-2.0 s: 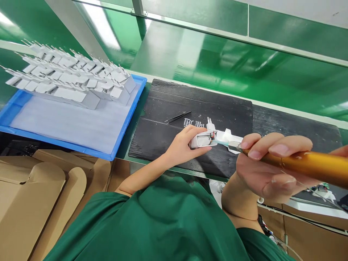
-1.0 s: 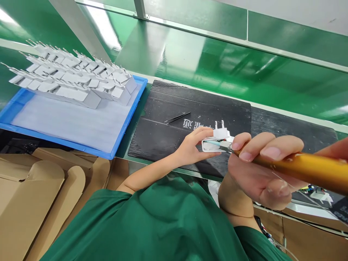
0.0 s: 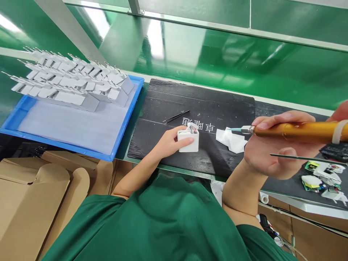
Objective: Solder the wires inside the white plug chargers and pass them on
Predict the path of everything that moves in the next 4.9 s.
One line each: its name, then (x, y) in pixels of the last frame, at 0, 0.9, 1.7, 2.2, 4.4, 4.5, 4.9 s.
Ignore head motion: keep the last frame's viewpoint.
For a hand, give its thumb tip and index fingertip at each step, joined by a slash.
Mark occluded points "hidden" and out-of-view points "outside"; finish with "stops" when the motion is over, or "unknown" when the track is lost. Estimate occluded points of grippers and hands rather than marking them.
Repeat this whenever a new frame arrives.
orange pen-shaped dispensing tool with blue tip: (302, 132) (301, 130) (306, 131) (309, 131) hidden (283, 130) (287, 130)
white plug charger: (189, 139) (187, 130) (186, 136) (186, 136) hidden hidden hidden
left hand: (194, 139)/(192, 135) (191, 134)/(193, 118) (192, 138)/(192, 131) (192, 138)/(193, 132) (101, 103)/(80, 83) (101, 101)/(74, 81) (112, 106)/(109, 105)
right hand: (285, 148)/(314, 118) (292, 145)/(328, 116) (285, 145)/outside (286, 149)/outside unknown

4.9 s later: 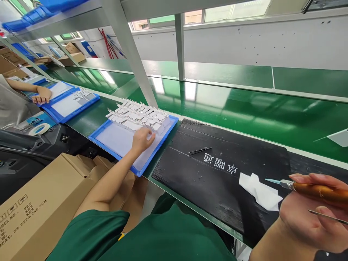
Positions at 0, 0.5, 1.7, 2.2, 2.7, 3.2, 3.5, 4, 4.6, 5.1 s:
orange pen-shaped dispensing tool with blue tip: (321, 192) (321, 192) outside outside outside outside outside outside outside outside
white plug charger: (340, 138) (340, 138) (340, 138) (340, 138) (340, 138) (340, 138) (340, 138) (258, 109) (261, 159) (235, 165)
black tweezers: (200, 151) (200, 151) (201, 150) (184, 134) stops
crumpled white tissue: (260, 191) (260, 191) (260, 191) (260, 191) (264, 192) (185, 146) (170, 143) (173, 145) stops
left hand: (154, 133)/(152, 132) (163, 135)/(164, 135) (196, 151)/(194, 150) (178, 136)/(179, 135) (243, 195)/(254, 191) (185, 157)/(187, 153) (186, 151)/(188, 149) (251, 121)/(239, 102) (228, 161)/(241, 139) (232, 156)/(236, 147)
right hand: (328, 206)/outside (325, 203)/outside (343, 200)/outside (341, 200)/outside outside (347, 203)/outside (347, 204)/outside outside (347, 208)/outside (341, 209)/outside

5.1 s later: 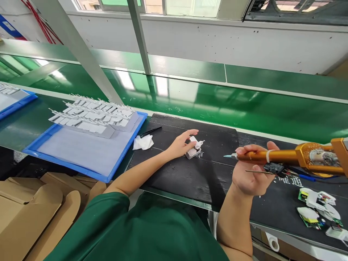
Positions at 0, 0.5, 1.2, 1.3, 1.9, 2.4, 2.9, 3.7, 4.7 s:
orange pen-shaped dispensing tool with blue tip: (277, 156) (259, 155) (239, 153) (239, 154) (236, 154) (226, 152) (228, 152) (258, 141) (248, 122)
white plug charger: (193, 149) (194, 150) (192, 150) (192, 150) (192, 150) (197, 152) (194, 148) (185, 139) (186, 146)
left hand: (196, 143)/(199, 134) (199, 160)/(199, 153) (202, 161)/(201, 149) (202, 161)/(201, 149) (201, 161)/(201, 150) (205, 163)/(204, 152) (202, 158)/(202, 147) (192, 144)/(191, 142) (195, 153)/(194, 148)
right hand: (255, 164)/(270, 143) (237, 173)/(257, 140) (224, 166)/(250, 141) (226, 166)/(252, 142) (222, 173)/(249, 140) (214, 170)/(239, 138) (222, 174)/(241, 135) (246, 153)/(262, 128) (263, 142)/(280, 137)

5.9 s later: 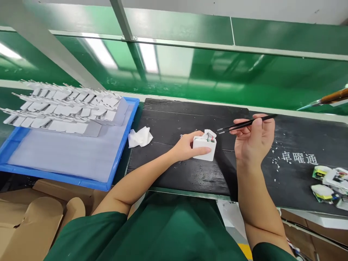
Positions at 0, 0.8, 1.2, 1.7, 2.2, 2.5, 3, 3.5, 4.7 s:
white plug charger: (204, 147) (206, 142) (206, 142) (205, 143) (205, 143) (201, 131) (251, 134) (294, 140) (199, 123)
black tweezers: (246, 124) (241, 137) (241, 137) (241, 134) (239, 136) (244, 126) (308, 134) (331, 163) (214, 152)
left hand: (212, 152)/(207, 144) (212, 149)/(205, 140) (211, 147)/(206, 140) (211, 147)/(203, 142) (210, 147)/(203, 141) (205, 139)/(201, 130) (238, 139)/(244, 126) (270, 139)/(284, 132) (199, 128)/(207, 112)
right hand: (258, 117)/(256, 115) (223, 138)/(236, 132) (224, 136)/(236, 131) (227, 135)/(237, 130) (224, 136)/(232, 132) (233, 128)/(238, 121) (301, 132)/(294, 124) (329, 162)/(321, 151) unknown

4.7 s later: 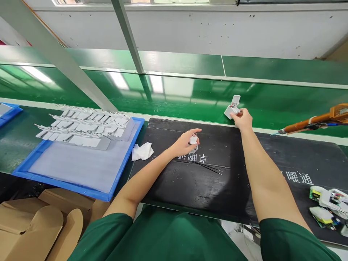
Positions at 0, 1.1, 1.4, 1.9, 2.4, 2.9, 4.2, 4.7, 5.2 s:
orange pen-shaped dispensing tool with blue tip: (310, 123) (310, 123) (310, 123) (310, 123) (310, 123) (310, 123) (239, 153) (235, 166) (231, 171)
white plug charger: (194, 141) (192, 146) (192, 147) (177, 135) (156, 131) stops
white plug charger: hidden (219, 141) (218, 143) (214, 145) (216, 149) (213, 149) (188, 147) (190, 154) (190, 154)
left hand: (194, 146)/(201, 132) (196, 148)/(197, 143) (194, 151)/(195, 141) (177, 126)/(178, 128) (189, 143)/(183, 122) (215, 152)/(211, 140) (195, 154)/(194, 141) (201, 160)/(200, 146) (200, 160)/(200, 146)

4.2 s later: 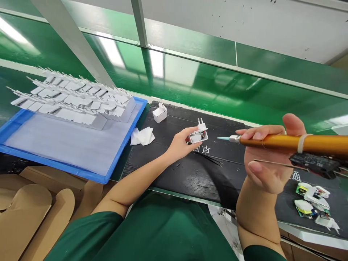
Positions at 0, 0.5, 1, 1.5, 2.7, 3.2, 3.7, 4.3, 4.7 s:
orange pen-shaped dispensing tool with blue tip: (294, 143) (300, 157) (301, 162) (303, 175) (332, 157) (340, 160) (338, 159) (337, 161) (293, 155)
white plug charger: (160, 114) (160, 114) (160, 114) (160, 114) (160, 114) (160, 114) (160, 114) (158, 109) (153, 120)
white plug charger: (198, 135) (202, 142) (201, 141) (205, 146) (193, 131) (190, 134) (190, 134) (165, 116) (162, 125)
left hand: (201, 143)/(201, 130) (208, 150)/(208, 135) (207, 149)/(208, 135) (212, 157)/(211, 139) (193, 133)/(198, 126) (195, 137)/(194, 131) (191, 140)/(192, 129) (167, 108)/(164, 105) (152, 110)/(155, 108)
right hand: (250, 161)/(291, 116) (261, 167)/(301, 123) (258, 176)/(307, 124) (257, 188)/(315, 133) (288, 165)/(306, 133) (290, 167)/(303, 140) (292, 167)/(308, 139) (289, 167)/(311, 137) (290, 160)/(304, 134)

